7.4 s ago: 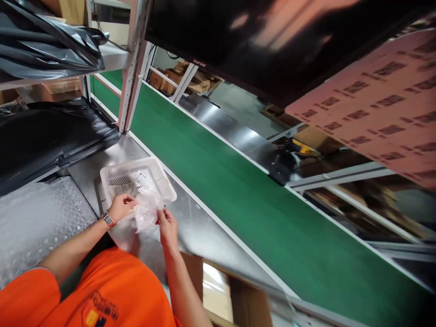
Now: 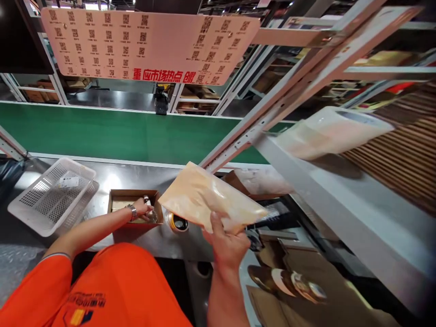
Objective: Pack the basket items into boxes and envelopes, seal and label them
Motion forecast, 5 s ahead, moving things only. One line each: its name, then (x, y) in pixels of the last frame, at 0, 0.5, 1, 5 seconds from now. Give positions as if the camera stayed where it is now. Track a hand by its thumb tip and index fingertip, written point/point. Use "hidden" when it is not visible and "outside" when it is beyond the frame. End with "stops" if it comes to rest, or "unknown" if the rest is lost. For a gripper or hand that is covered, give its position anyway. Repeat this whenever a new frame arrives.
glossy peach envelope: (210, 200) (183, 191) (143, 196) hidden
left hand: (155, 209)/(152, 206) (127, 182)/(129, 179) (146, 195)/(146, 193) (125, 207)/(125, 206)
right hand: (210, 209)/(213, 215) (186, 200)/(188, 203) (149, 197)/(154, 185) (141, 215)/(150, 212)

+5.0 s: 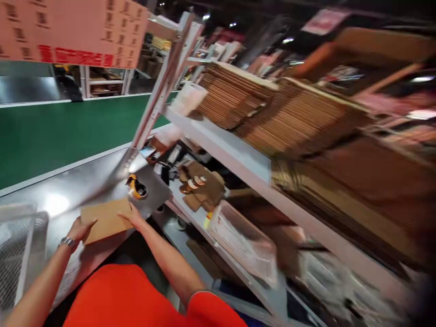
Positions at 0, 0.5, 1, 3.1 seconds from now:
brown cardboard box: (107, 221) (113, 218) (112, 218) (126, 214)
yellow tape dispenser: (137, 187) (137, 187) (139, 187) (137, 205)
right hand: (120, 211)/(123, 203) (127, 209)/(125, 206) (136, 195)/(136, 191) (140, 212)/(136, 204)

